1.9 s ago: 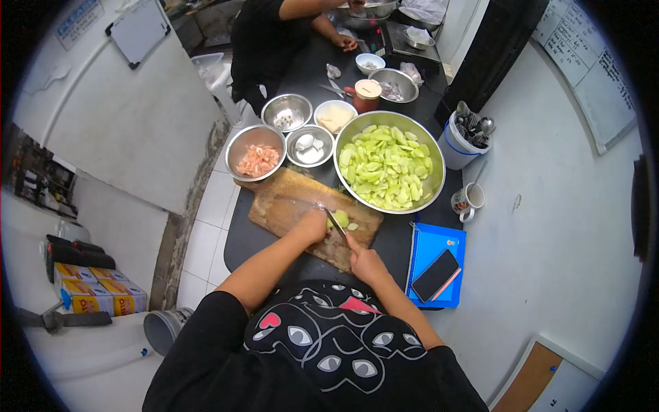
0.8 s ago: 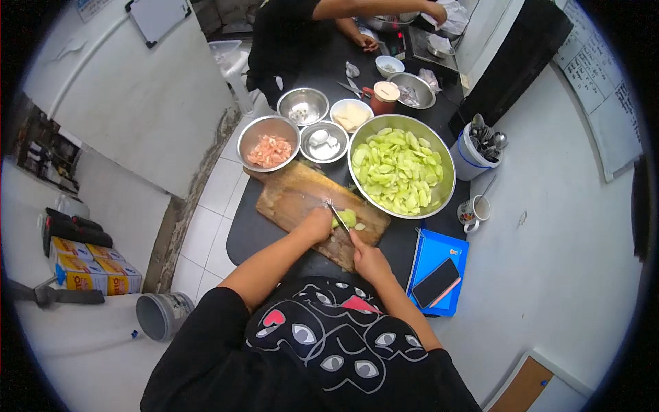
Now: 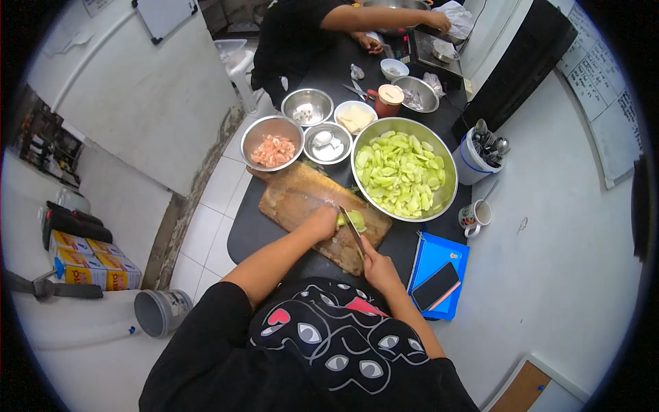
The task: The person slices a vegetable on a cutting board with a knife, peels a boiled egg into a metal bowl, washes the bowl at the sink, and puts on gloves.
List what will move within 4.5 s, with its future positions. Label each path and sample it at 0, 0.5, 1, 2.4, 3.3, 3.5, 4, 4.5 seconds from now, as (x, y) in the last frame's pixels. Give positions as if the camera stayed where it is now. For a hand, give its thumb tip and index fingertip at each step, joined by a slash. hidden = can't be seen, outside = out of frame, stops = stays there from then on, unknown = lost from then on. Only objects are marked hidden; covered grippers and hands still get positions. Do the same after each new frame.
kitchen knife: (354, 232) (349, 226) (367, 240) (348, 226) (348, 232) (349, 233) (346, 231) (347, 226)
right hand: (367, 258)/(364, 237) (364, 258)/(359, 236) (386, 265)/(378, 247) (365, 258)/(360, 237) (363, 263)/(359, 241) (364, 263)/(359, 242) (362, 263)/(358, 240) (360, 252)/(356, 233)

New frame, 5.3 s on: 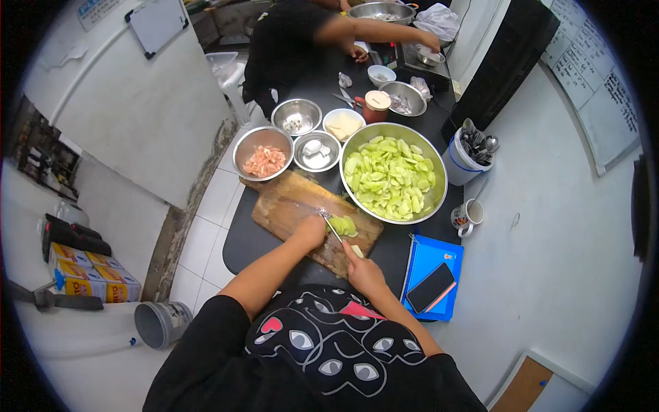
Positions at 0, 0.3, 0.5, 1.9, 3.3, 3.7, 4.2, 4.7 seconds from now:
left hand: (324, 233)/(319, 229) (320, 233)/(317, 230) (320, 233)/(317, 232) (315, 232)/(314, 232) stops

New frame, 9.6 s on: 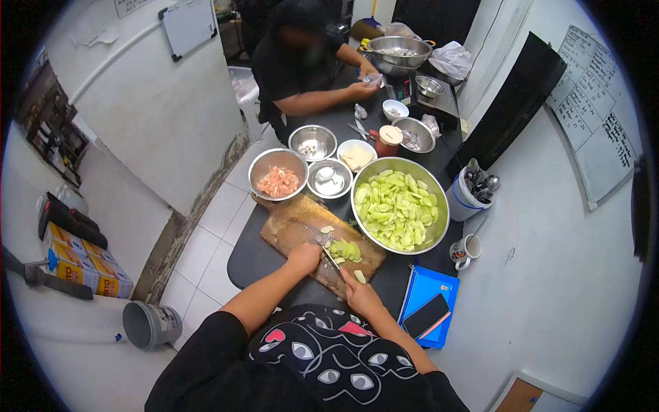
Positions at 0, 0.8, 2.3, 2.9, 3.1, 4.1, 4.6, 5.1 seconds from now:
kitchen knife: (334, 262) (332, 262) (329, 268) (328, 267) (329, 269) (343, 264) (399, 236) (399, 243)
sliced green vegetable: (344, 250) (343, 250) (341, 251) (342, 251) (343, 251) (334, 253) (390, 215) hidden
left hand: (316, 255)/(316, 256) (315, 256)/(315, 258) (311, 260)/(311, 261) (309, 261)/(308, 261) (310, 260)/(309, 259) (334, 263)/(330, 236) (382, 219)/(387, 191) (330, 235)/(328, 228)
right hand: (348, 287)/(342, 269) (348, 287)/(342, 270) (343, 292)/(338, 274) (342, 291)/(337, 273) (345, 291)/(339, 274) (349, 278)/(347, 261) (401, 250)/(403, 230) (409, 275)/(410, 257)

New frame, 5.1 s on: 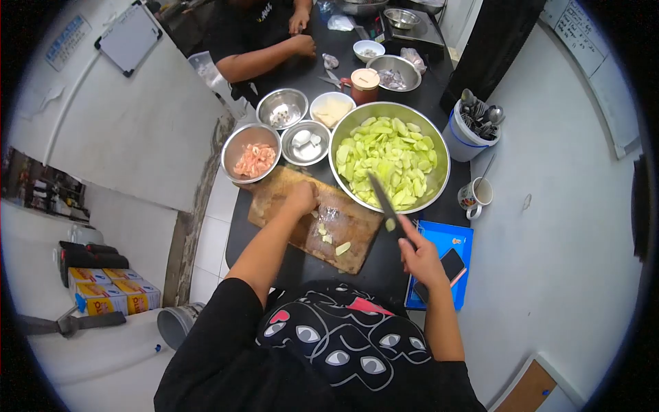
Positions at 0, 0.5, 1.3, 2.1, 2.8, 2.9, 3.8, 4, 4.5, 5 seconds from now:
kitchen knife: (386, 206) (370, 255) (372, 224) (428, 224) (364, 237) (367, 239) (407, 248) (403, 280) (345, 233) (352, 239)
left hand: (317, 204)/(314, 197) (329, 257)/(323, 224) (352, 208)/(349, 184) (361, 203)/(386, 169) (336, 242)/(331, 238) (342, 231)/(337, 229) (326, 230)/(333, 215) (299, 237)/(301, 222) (296, 201)/(297, 190) (302, 160)/(295, 150)
right hand: (403, 243)/(402, 221) (386, 273)/(381, 269) (383, 238)/(378, 230) (430, 252)/(429, 230) (381, 262)/(378, 247) (385, 265)/(382, 250) (417, 272)/(412, 269) (417, 302)/(414, 297) (366, 265)/(368, 249) (398, 221)/(398, 216)

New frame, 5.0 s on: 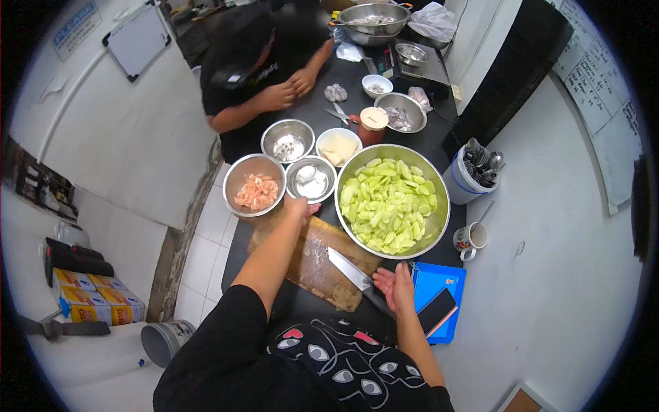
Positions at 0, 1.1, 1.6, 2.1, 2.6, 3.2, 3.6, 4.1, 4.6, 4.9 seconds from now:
small metal bowl: (310, 179) (308, 253) (306, 269) stops
white boiled egg: (305, 174) (305, 174) (305, 174) (305, 174) (303, 206) (301, 243) (308, 250) (312, 248) (304, 251) (302, 249)
left hand: (306, 197)/(299, 186) (291, 266)/(290, 245) (285, 274)/(287, 266) (309, 277)/(307, 276) (318, 265)/(322, 258) (302, 251)/(299, 244) (294, 260)/(302, 256) (311, 275)/(304, 254) (306, 276)/(299, 255) (300, 274)/(296, 255)
right hand: (399, 265)/(398, 259) (414, 285)/(409, 280) (410, 292)/(405, 286) (410, 296)/(405, 290) (402, 297)/(398, 291) (344, 278)/(341, 267) (312, 264)/(313, 253) (314, 266)/(312, 254) (314, 268)/(311, 256) (312, 267)/(307, 256)

